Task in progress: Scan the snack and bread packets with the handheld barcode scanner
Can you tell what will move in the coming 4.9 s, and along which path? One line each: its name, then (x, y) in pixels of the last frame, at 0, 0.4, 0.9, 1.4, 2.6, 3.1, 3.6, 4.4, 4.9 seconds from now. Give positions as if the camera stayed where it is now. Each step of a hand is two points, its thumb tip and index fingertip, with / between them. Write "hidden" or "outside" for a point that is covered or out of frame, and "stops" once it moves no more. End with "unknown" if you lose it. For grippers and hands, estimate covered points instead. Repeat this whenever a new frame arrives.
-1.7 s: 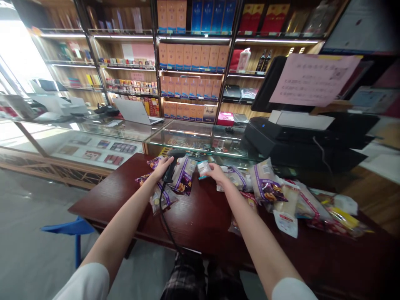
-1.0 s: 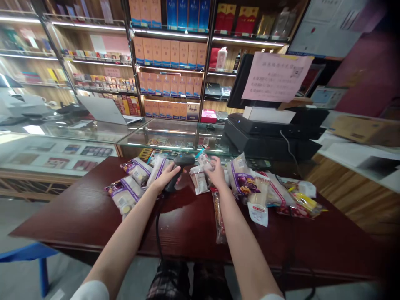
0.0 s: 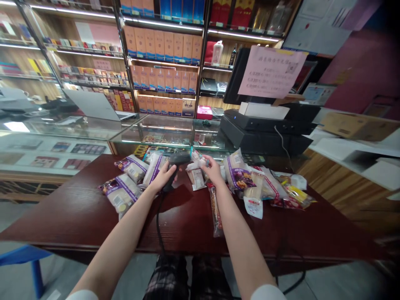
black handheld barcode scanner: (175, 165) (164, 161) (153, 163) (151, 159) (161, 162) (165, 164) (168, 166) (165, 163) (150, 161)
small clear packet with teal edges: (199, 158) (208, 161) (205, 165) (205, 165) hidden hidden hidden hidden hidden
purple and clear snack bag: (155, 167) (155, 167) (155, 167) (155, 167) (198, 160) (189, 167) (193, 163) (195, 164) (209, 162)
left hand: (177, 166)/(177, 166) (164, 157)/(165, 159) (151, 154)/(156, 159) (145, 152)/(154, 155) (160, 158)/(165, 159) (166, 160)/(171, 164) (169, 164)/(173, 167) (164, 159)/(169, 162) (152, 158)/(150, 160)
right hand: (202, 166)/(201, 157) (208, 166)/(210, 159) (197, 166)/(192, 162) (178, 179)/(177, 172) (215, 161)/(207, 158) (200, 162)/(195, 164) (204, 161)/(199, 162) (209, 162)/(202, 161) (222, 163)/(218, 159)

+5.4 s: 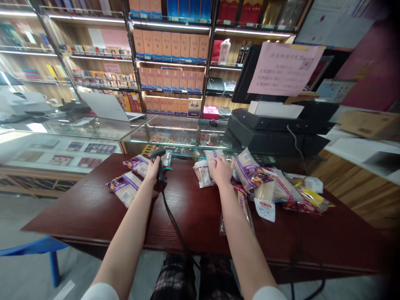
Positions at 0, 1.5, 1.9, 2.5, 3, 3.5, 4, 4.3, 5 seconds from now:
black handheld barcode scanner: (159, 160) (164, 162) (166, 166) (163, 164) (163, 161) (179, 166) (181, 169) (174, 164) (169, 162)
purple and clear snack bag: (216, 163) (207, 184) stops
small clear packet with teal edges: (167, 159) (167, 159) (167, 159) (180, 170) (188, 163) (202, 154) (202, 153) (221, 158) (208, 163)
left hand: (160, 155)/(158, 158) (167, 158)/(165, 161) (167, 159)/(168, 161) (164, 156)/(164, 158) (164, 156)/(164, 158) (181, 164)/(182, 164) (186, 169)/(184, 168) (176, 160)/(178, 162) (168, 156)/(172, 160)
right hand: (215, 162)/(211, 161) (182, 179)/(178, 169) (185, 175)/(184, 173) (184, 174)/(191, 167) (196, 166)/(192, 162) (210, 160)/(206, 154) (211, 160)/(206, 153) (227, 159)/(222, 153) (195, 177)/(197, 162)

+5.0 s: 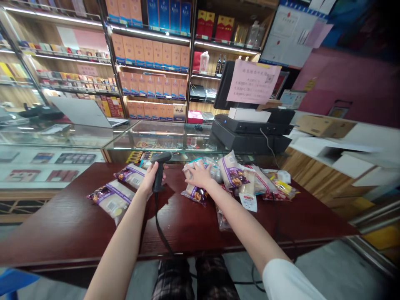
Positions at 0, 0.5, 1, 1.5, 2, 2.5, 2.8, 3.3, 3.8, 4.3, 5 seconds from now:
black handheld barcode scanner: (159, 167) (148, 165) (135, 170) (137, 170) (162, 166) (167, 168) (167, 168) (153, 163) (151, 169) (123, 171) (141, 163)
small clear packet with teal edges: (146, 164) (147, 164) (148, 163) (154, 162) (184, 155) (186, 157) (187, 157) (198, 156) (195, 161) stops
purple and clear snack bag: (132, 176) (132, 176) (132, 176) (132, 176) (132, 176) (132, 176) (132, 176) (132, 176) (159, 175) (161, 176) (162, 174)
left hand: (159, 161)/(163, 165) (146, 157)/(150, 161) (133, 160)/(135, 165) (137, 159)/(138, 165) (163, 161)/(164, 165) (169, 164)/(168, 167) (170, 164)/(168, 168) (155, 160)/(152, 163) (152, 161)/(153, 167) (124, 164)/(121, 171) (136, 156)/(143, 159)
right hand: (185, 180)/(186, 165) (189, 174)/(191, 168) (159, 169)/(160, 161) (166, 169)/(164, 161) (195, 164)/(191, 154) (194, 166)/(187, 157) (193, 166)/(187, 157) (196, 163)/(199, 157) (199, 158)/(200, 153) (182, 163)/(179, 163) (162, 181)/(168, 171)

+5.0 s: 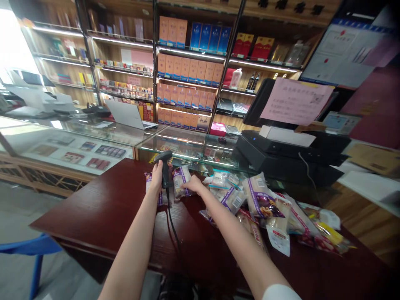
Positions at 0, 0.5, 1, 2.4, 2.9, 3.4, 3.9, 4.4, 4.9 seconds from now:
black handheld barcode scanner: (165, 167) (179, 171) (188, 178) (175, 173) (165, 170) (172, 176) (173, 173) (185, 180) (190, 184)
purple and clear snack bag: (182, 182) (206, 167) (209, 166) (216, 161) (234, 182) (240, 183) stops
purple and clear snack bag: (154, 187) (154, 187) (154, 187) (178, 187) (183, 188) (186, 188) (193, 180) (215, 172) (215, 175)
left hand: (162, 159)/(167, 163) (178, 165)/(181, 168) (189, 174)/(190, 175) (175, 164)/(179, 171) (161, 162)/(169, 165) (169, 168)/(179, 172) (167, 166)/(179, 169) (186, 172)/(194, 178) (192, 176)/(193, 181)
right hand: (180, 188)/(187, 179) (207, 170)/(210, 164) (214, 170)/(214, 166) (220, 164)/(222, 159) (242, 183)/(245, 175) (191, 186)/(194, 186) (192, 175)/(196, 172) (219, 170)/(219, 164) (218, 174)/(217, 166)

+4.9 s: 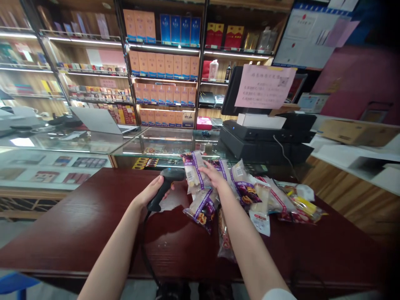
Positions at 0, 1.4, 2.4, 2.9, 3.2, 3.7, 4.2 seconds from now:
black handheld barcode scanner: (166, 184) (162, 178) (178, 175) (208, 175) (248, 177) (256, 181) (213, 175)
purple and clear snack bag: (195, 170) (221, 174) (225, 175) (225, 175) (225, 175) (226, 176) hidden
left hand: (166, 176)/(170, 181) (156, 172)/(168, 175) (177, 170)/(175, 170) unknown
right hand: (198, 169)/(197, 161) (226, 167)/(231, 161) (193, 177)/(193, 169) (210, 180)/(209, 177) (252, 173)/(247, 175) (258, 179)/(252, 181) (207, 168)/(205, 167)

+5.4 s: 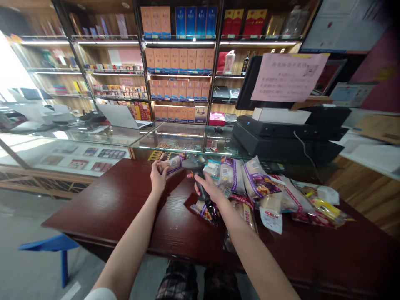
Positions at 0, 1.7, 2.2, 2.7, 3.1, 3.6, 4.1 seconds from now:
black handheld barcode scanner: (197, 173) (207, 174) (233, 165) (238, 179) (235, 177) (216, 180) (217, 180)
small clear packet with teal edges: (212, 169) (212, 169) (212, 169) (214, 171) (199, 166) (187, 169) (190, 171)
purple and clear snack bag: (172, 165) (151, 175) stops
left hand: (168, 167)/(160, 161) (154, 177)/(150, 171) (191, 171)/(189, 165) (212, 177)/(205, 172) (198, 172)/(196, 166) (182, 170)/(181, 164) (186, 172)/(185, 165)
right hand: (195, 175)/(190, 176) (204, 167)/(198, 168) (229, 156)/(222, 159) (235, 175)/(231, 177) (231, 172)/(226, 173) (214, 179)/(210, 180) (215, 180)/(214, 183)

